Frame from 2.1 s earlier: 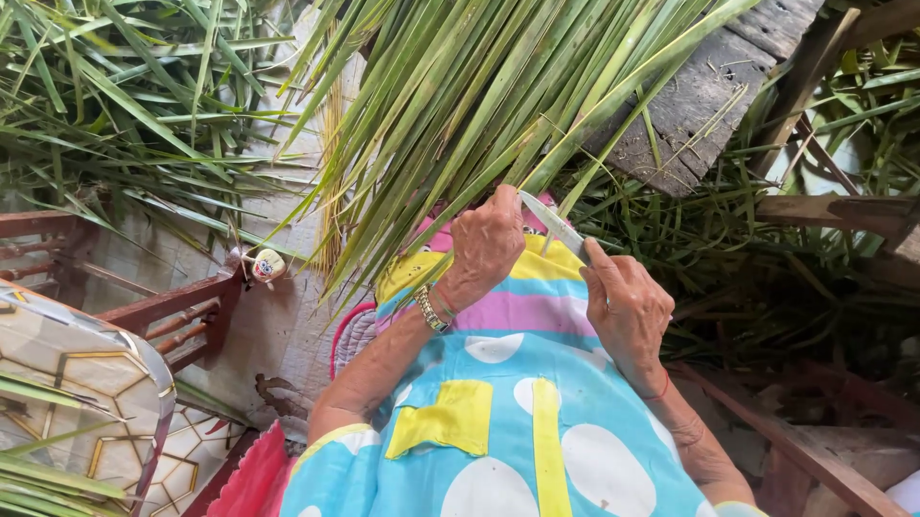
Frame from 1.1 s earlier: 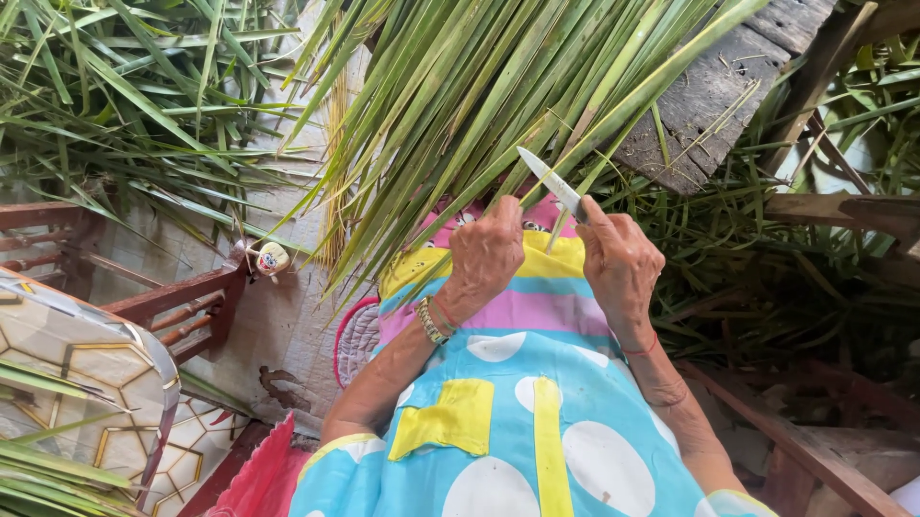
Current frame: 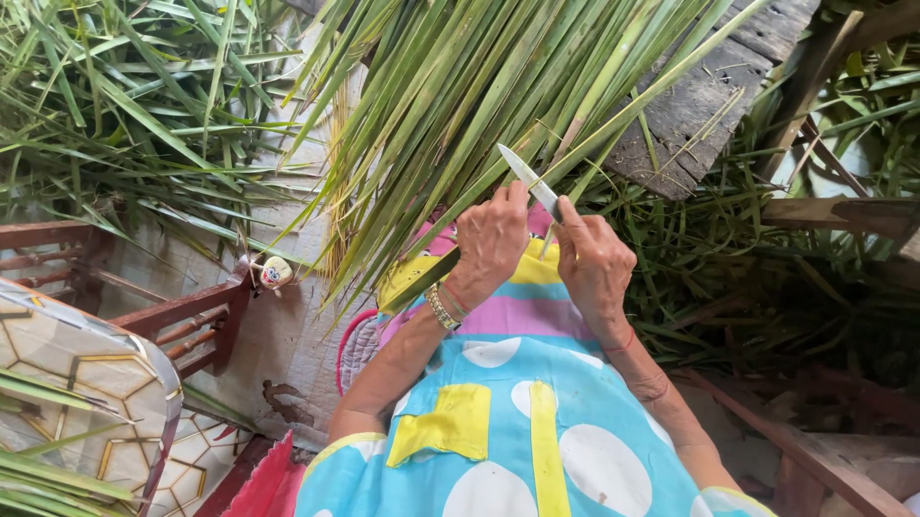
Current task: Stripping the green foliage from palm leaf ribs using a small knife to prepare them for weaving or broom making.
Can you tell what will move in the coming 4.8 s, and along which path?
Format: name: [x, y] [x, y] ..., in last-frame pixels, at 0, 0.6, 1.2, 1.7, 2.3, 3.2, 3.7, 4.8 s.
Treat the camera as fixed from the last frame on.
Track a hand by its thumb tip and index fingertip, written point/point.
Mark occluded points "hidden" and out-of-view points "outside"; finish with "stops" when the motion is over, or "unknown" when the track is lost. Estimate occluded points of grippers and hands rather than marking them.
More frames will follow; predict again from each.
small knife with purple handle: [542, 191] [546, 189] [556, 184] [574, 171] [789, 115] [533, 167] [561, 158] [819, 278]
palm leaflet with thin rib: [578, 155] [574, 170] [552, 196] [536, 203] [485, 194] [554, 104] [552, 148] [525, 118]
left hand: [513, 199]/[516, 202] [518, 202]/[521, 203] [528, 208]/[519, 213] [540, 215]/[527, 211] [464, 209]/[455, 222] outside [494, 193]/[490, 190] [535, 164]/[543, 171]
right hand: [557, 225]/[561, 200] [562, 221]/[567, 197] [571, 218]/[578, 194] [588, 205]/[598, 179] [768, 136]/[797, 144] [514, 182]/[514, 188] [524, 179]/[527, 186] [763, 273]/[795, 252]

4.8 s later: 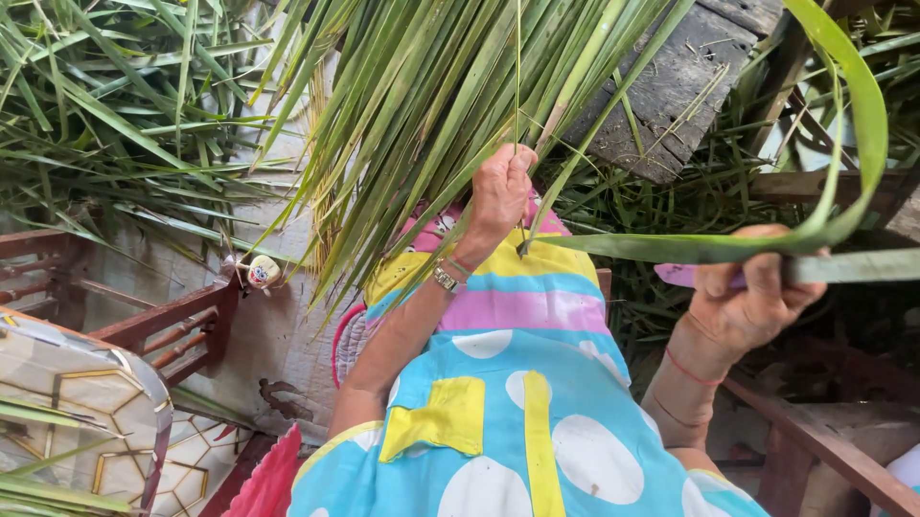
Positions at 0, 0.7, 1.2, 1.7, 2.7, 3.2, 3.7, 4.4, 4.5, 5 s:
small knife with purple handle: [819, 269] [743, 194] [582, 185] [554, 194] [547, 199] [547, 198] [540, 203] [537, 204] [535, 204] [530, 211]
palm leaflet with thin rib: [517, 108] [588, 132] [601, 139] [579, 160] [573, 168] [579, 159] [607, 135] [609, 134] [606, 137] [605, 147]
left hand: [529, 156]/[538, 162] [542, 184]/[553, 180] [547, 195]/[557, 196] [540, 196]/[545, 203] [542, 189]/[542, 201] [540, 191]/[545, 198] [541, 188]/[547, 199] [530, 198]/[539, 200] [532, 198]/[539, 200] [529, 205]/[537, 211]
right hand: [762, 264]/[795, 241] [741, 220]/[740, 209] [583, 190]/[579, 175] [563, 206]/[560, 184] [553, 211]/[547, 185] [553, 209]/[548, 182] [552, 211]/[556, 181] [544, 216]/[545, 187] [543, 219]/[541, 191] [536, 229]/[537, 203]

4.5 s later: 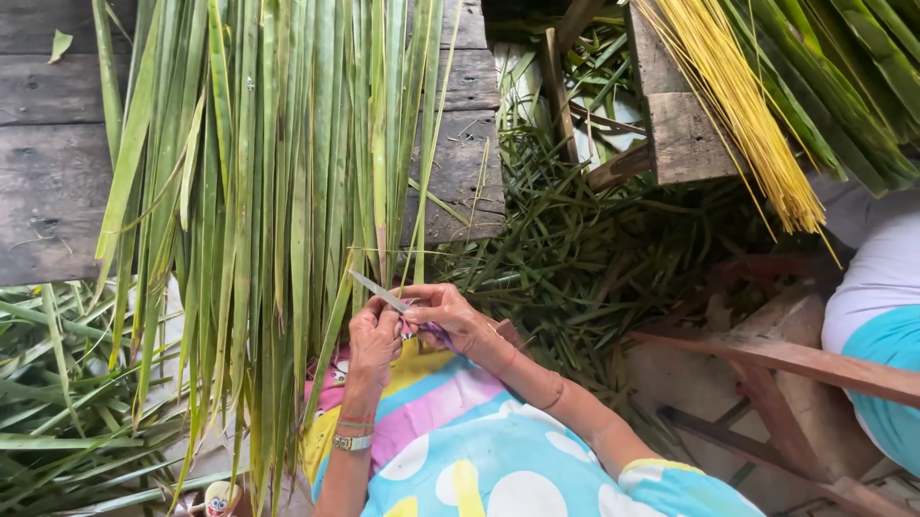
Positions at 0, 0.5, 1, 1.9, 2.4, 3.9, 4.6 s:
small knife with purple handle: [397, 304] [397, 312] [412, 295] [425, 238] [408, 275] [438, 243] [481, 220]
palm leaflet with thin rib: [418, 223] [421, 230] [422, 254] [426, 224] [412, 246] [431, 254] [438, 264]
left hand: [394, 300]/[400, 297] [392, 308]/[401, 309] [402, 307]/[412, 319] [361, 356]/[372, 366] [384, 312]/[393, 317] [383, 344]/[388, 355] [368, 363]/[372, 377]
right hand: [409, 312]/[397, 290] [411, 323]/[400, 301] [423, 308]/[416, 291] [430, 248]/[420, 235] [419, 286]/[410, 268] [448, 253]/[435, 237] [482, 223]/[470, 202]

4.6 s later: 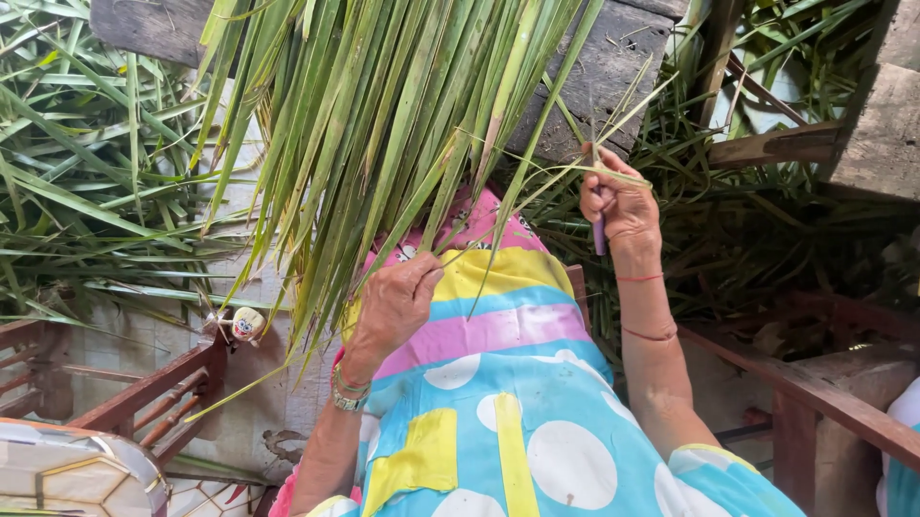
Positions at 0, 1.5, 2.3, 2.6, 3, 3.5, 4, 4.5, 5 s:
small knife with purple handle: [595, 165] [605, 197] [480, 193] [481, 225] [480, 238] [471, 229] [471, 216] [500, 202] [493, 215]
palm leaflet with thin rib: [539, 194] [591, 155] [510, 144] [492, 157] [485, 174] [477, 172] stops
left hand: [438, 266]/[437, 280] [481, 225]/[486, 228] [452, 231]/[459, 224] [457, 220]/[464, 217] [455, 218]/[459, 226] [455, 216]/[459, 227] [458, 214]/[464, 224] [459, 227]/[466, 237] [460, 200]/[471, 214]
right hand: [596, 168]/[591, 141] [605, 147]/[594, 136] [491, 200]/[478, 176] [485, 247]/[469, 205] [485, 257]/[467, 210] [476, 249]/[465, 207] [476, 232]/[469, 194] [492, 187]/[479, 152] [483, 198]/[471, 164]

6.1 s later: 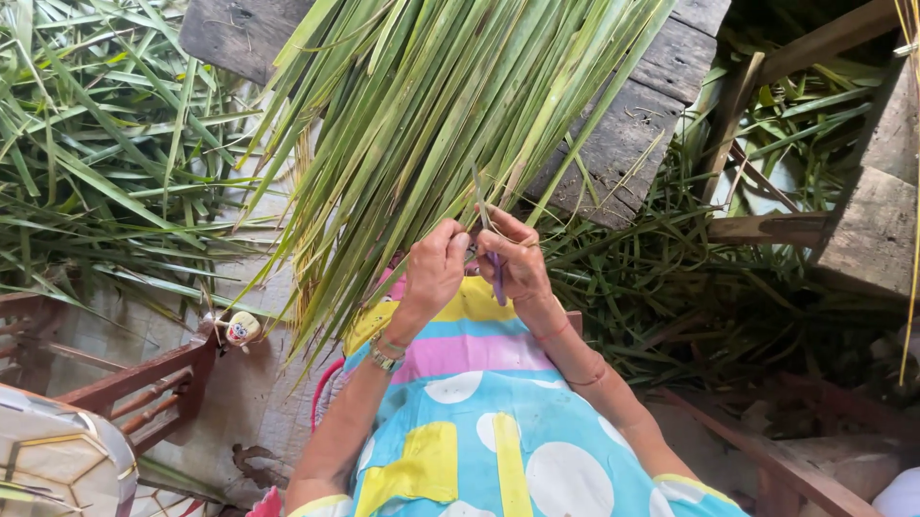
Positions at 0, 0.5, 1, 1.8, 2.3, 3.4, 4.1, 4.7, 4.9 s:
small knife with purple handle: [487, 230] [515, 242] [520, 239] [520, 238] [531, 234] [613, 201] [581, 219] [501, 246] [528, 224]
palm leaflet with thin rib: [500, 201] [501, 221] [496, 230] [507, 224] [512, 234] [500, 241] [528, 221] [541, 214] [539, 211]
left hand: [462, 239]/[467, 245] [449, 282]/[458, 295] [445, 299]/[452, 314] [492, 246]/[497, 253] [478, 277]/[484, 286] [409, 326]/[415, 337] [454, 273]/[456, 281] [463, 274]/[467, 280] [459, 279]/[467, 284]
right hand: [487, 236]/[486, 202] [514, 225]/[512, 195] [517, 226]/[513, 197] [519, 237]/[516, 208] [532, 229]/[528, 201] [643, 155]/[640, 137] [572, 201]/[569, 182] [503, 261]/[499, 236] [521, 238]/[517, 220]

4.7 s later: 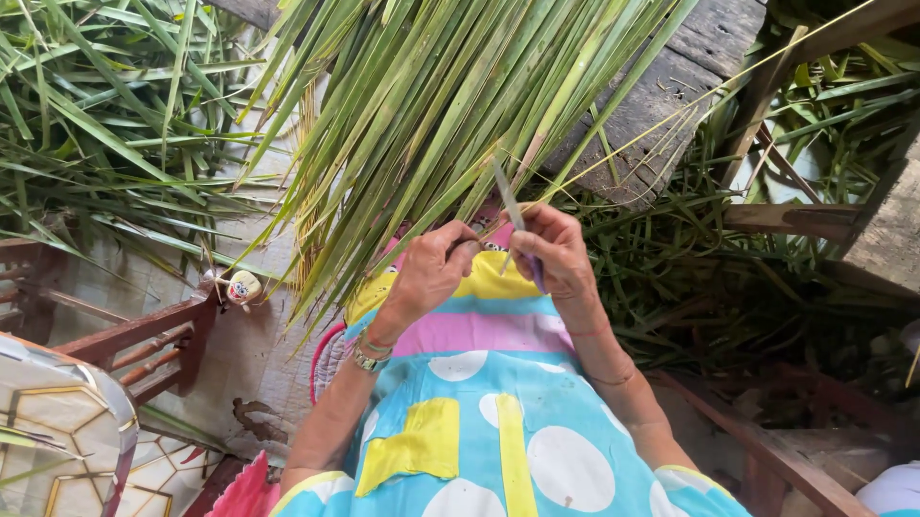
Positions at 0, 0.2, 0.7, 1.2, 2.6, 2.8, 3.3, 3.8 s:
small knife with purple handle: [516, 218] [546, 197] [493, 237] [530, 207] [502, 238] [523, 213] [609, 149] [539, 172]
palm leaflet with thin rib: [561, 187] [559, 184] [543, 185] [544, 195] [548, 190] [548, 191] [571, 169] [540, 170]
left hand: [475, 246]/[479, 251] [470, 250]/[479, 255] [483, 241]/[493, 253] [481, 250]/[492, 266] [482, 250]/[487, 254] [475, 254]/[480, 263] [450, 274]/[451, 285] [456, 258]/[459, 270]
right hand: [517, 234]/[515, 207] [537, 212]/[534, 192] [487, 252]/[492, 235] [526, 224]/[524, 210] [496, 253]/[500, 236] [517, 232]/[524, 220] [605, 151]/[598, 136] [558, 186]/[555, 170]

